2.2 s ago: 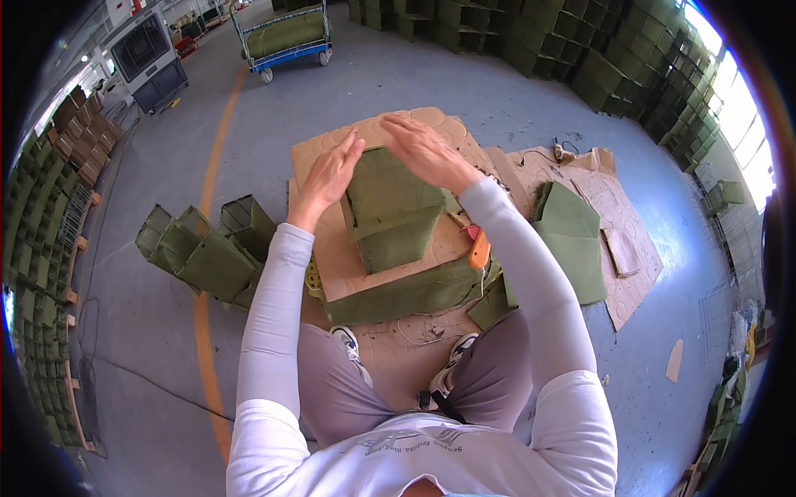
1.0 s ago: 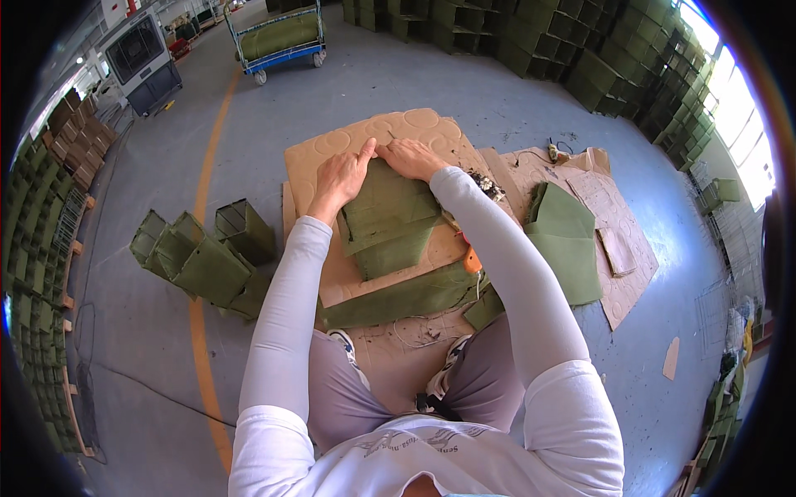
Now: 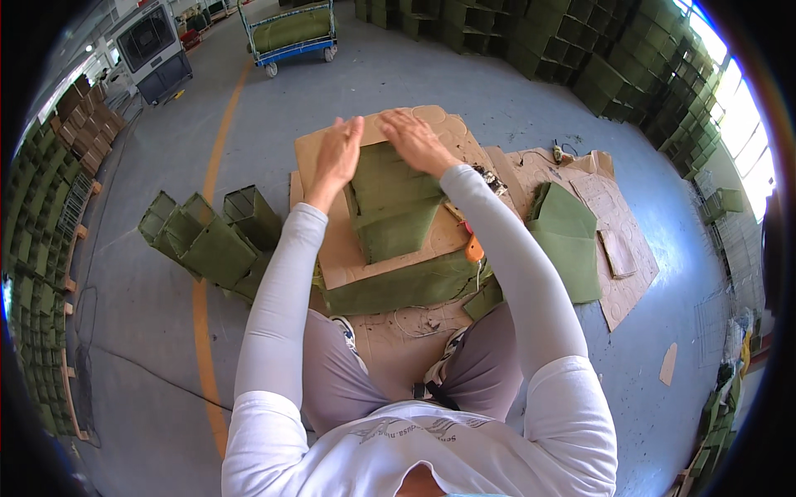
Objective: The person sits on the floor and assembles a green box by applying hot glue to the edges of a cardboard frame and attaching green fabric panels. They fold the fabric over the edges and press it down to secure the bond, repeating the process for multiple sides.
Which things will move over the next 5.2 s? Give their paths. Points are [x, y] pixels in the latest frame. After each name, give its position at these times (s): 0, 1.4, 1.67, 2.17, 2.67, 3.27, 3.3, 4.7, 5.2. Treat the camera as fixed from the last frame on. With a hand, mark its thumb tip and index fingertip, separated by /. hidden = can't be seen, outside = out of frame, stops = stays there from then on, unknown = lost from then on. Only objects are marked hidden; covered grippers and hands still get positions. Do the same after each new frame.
orange hot glue gun: [475, 242] [475, 242] [486, 221] [496, 216] [490, 195] [506, 254] [502, 259] [415, 270] [422, 269]
left hand: [360, 117]/[360, 131] [342, 174]/[316, 138] [379, 210]/[372, 176] [377, 201]/[374, 178] [376, 201]/[372, 178] [367, 208]/[372, 194] [366, 208]/[370, 194] [350, 199]/[354, 184] [354, 198]/[354, 186]
right hand: [384, 126]/[383, 117] [478, 158]/[459, 155] [479, 227]/[486, 235] [463, 234]/[469, 236] [463, 225]/[477, 221] [478, 264]/[480, 241] [473, 276]/[474, 252] [383, 293]/[386, 286] [388, 290]/[392, 283]

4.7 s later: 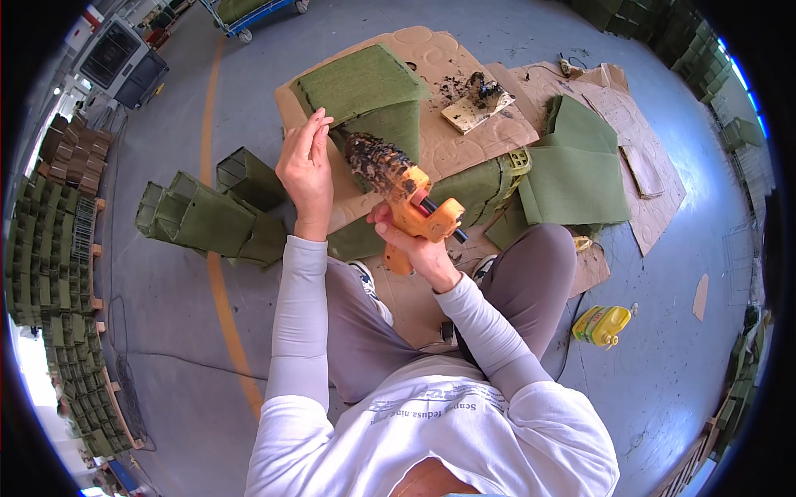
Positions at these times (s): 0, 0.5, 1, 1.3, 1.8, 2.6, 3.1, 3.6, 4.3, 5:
orange hot glue gun: [405, 193] [413, 189] [415, 188] [418, 187] [416, 186] [434, 177] [432, 174] [443, 171] [445, 170] [454, 165]
left hand: [322, 127]/[321, 110] [325, 125]/[323, 112] [327, 126]/[325, 112] [331, 125]/[327, 112] [331, 120]/[324, 110] [358, 108]/[355, 95] [353, 105]/[350, 93] [355, 105]/[350, 93] [355, 106]/[350, 94] [374, 100]/[369, 87]
right hand: [378, 226]/[381, 218] [384, 222]/[388, 214] [385, 221]/[391, 213] [390, 219]/[396, 208] [389, 219]/[395, 208] [404, 208]/[409, 194] [405, 206]/[410, 194] [417, 199]/[424, 188] [421, 198]/[428, 187] [431, 192]/[436, 183]

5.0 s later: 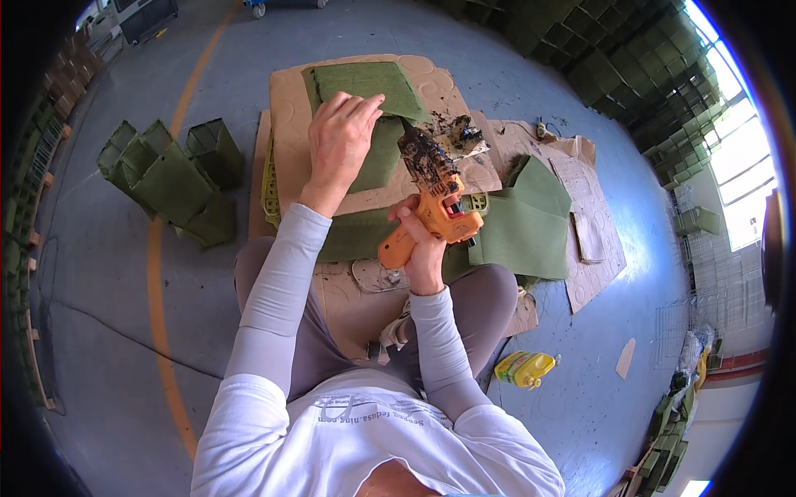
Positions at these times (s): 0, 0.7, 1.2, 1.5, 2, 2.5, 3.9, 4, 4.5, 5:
green fabric-covered box: [377, 114] [377, 115] [379, 114] [380, 113] [378, 112] hidden [368, 122] stops
orange hot glue gun: [434, 191] [427, 197] [421, 200] [420, 200] [423, 199] [416, 201] [453, 176] stops
right hand: [403, 211]/[409, 204] [423, 204]/[432, 193] [415, 208]/[426, 195] [411, 211]/[421, 197] [412, 211]/[422, 197] [407, 210]/[415, 200] [453, 169]/[437, 179] [440, 175]/[440, 195] [455, 120]/[433, 139] [427, 124]/[424, 130]

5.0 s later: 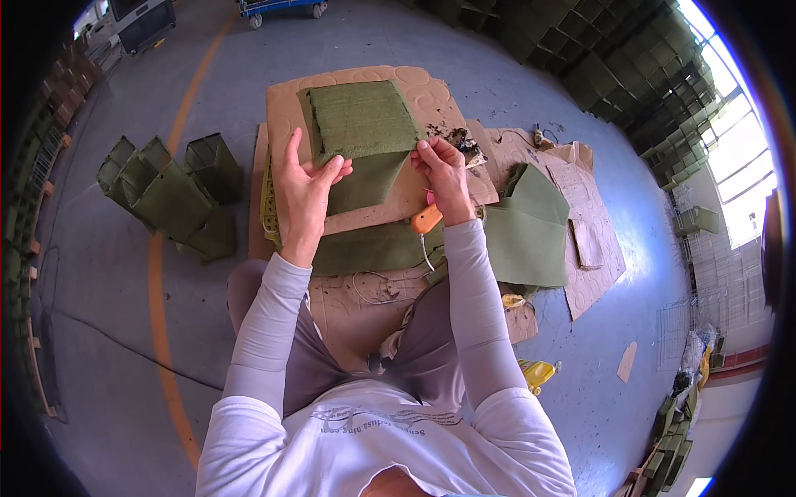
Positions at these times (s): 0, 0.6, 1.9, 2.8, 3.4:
left hand: [340, 156]/[303, 130] [342, 160]/[293, 140] [359, 150]/[345, 142] stops
right hand: [423, 141]/[419, 147] [416, 141]/[416, 148] [386, 150]/[380, 156] [405, 144]/[399, 153] [383, 148]/[379, 159]

